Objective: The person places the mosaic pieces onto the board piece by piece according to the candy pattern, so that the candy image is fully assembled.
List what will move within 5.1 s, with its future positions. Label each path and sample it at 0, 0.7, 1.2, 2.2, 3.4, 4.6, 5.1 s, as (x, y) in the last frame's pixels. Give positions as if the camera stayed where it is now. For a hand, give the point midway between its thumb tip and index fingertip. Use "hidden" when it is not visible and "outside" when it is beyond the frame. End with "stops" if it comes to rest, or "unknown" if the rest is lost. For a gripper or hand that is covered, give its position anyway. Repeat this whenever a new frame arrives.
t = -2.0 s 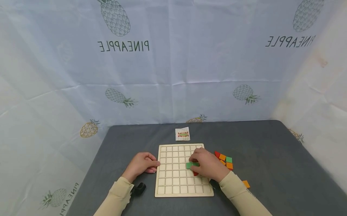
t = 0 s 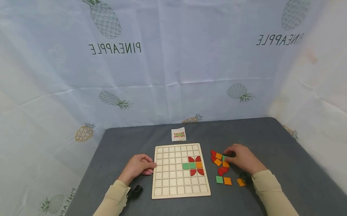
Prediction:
green square tile: (224, 158) (227, 156) (209, 156) (179, 167) stops
green square tile: (220, 179) (220, 179) (220, 179) (220, 179) (220, 179) (211, 173) (180, 167)
right hand: (225, 161) (229, 160) (210, 160) (179, 170) (220, 179) (212, 180) (181, 171)

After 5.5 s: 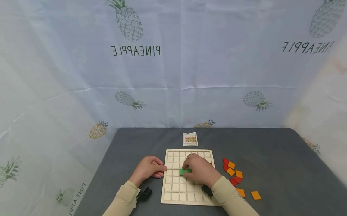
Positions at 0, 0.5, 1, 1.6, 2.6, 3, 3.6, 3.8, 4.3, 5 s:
orange square tile: (239, 174) (239, 174) (239, 174) (239, 174) (241, 172) (235, 163) (197, 163) (196, 164) stops
right hand: (183, 175) (183, 175) (193, 170) (240, 174) (244, 177) (237, 168) (199, 167) (198, 168) (197, 168) (212, 169)

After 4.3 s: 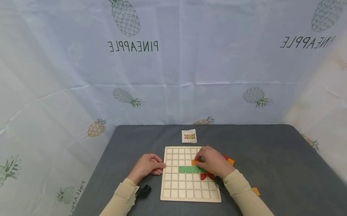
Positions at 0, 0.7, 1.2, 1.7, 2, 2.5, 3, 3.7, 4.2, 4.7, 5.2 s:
orange square tile: (256, 191) (256, 191) (256, 191) (256, 193) (254, 191) (230, 169) (199, 171) (197, 176) stops
right hand: (196, 166) (211, 167) (249, 187) (259, 197) (258, 195) (232, 175) (201, 176) (199, 181) (199, 180) (228, 162) (233, 164)

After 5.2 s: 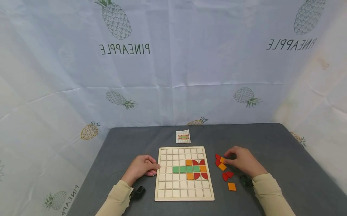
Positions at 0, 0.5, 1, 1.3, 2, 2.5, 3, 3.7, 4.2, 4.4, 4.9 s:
orange square tile: (223, 160) (224, 159) (224, 159) (210, 157) (182, 162) stops
orange square tile: (232, 187) (232, 187) (232, 187) (232, 187) (232, 187) (232, 187) (232, 187) (232, 187) (232, 186) (228, 185) (198, 175)
right hand: (225, 163) (226, 163) (226, 163) (211, 160) (183, 165) (183, 166) (187, 160) (231, 183) (234, 193) (230, 191) (201, 181)

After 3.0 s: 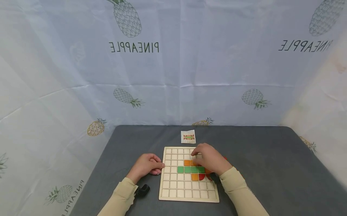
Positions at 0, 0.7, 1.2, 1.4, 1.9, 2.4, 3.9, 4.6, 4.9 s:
orange square tile: (238, 189) (238, 189) (237, 189) (233, 188) (203, 176) (189, 176) stops
right hand: (193, 161) (237, 186) (240, 196) (236, 194) (206, 182) (192, 180) (202, 170) (224, 162) (225, 162)

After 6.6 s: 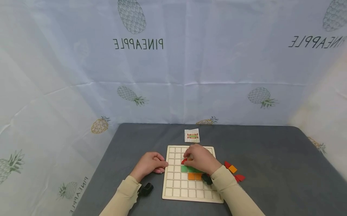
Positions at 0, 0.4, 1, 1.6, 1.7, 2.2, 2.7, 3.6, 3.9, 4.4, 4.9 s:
red quarter-circle tile: (237, 179) (237, 179) (237, 179) (237, 179) (237, 179) (236, 179) (236, 180) (200, 169) (186, 173) (184, 175) (184, 175)
right hand: (184, 164) (185, 165) (205, 159) (240, 179) (240, 183) (236, 187) (237, 187) (203, 174) (189, 177) (185, 178) (186, 178)

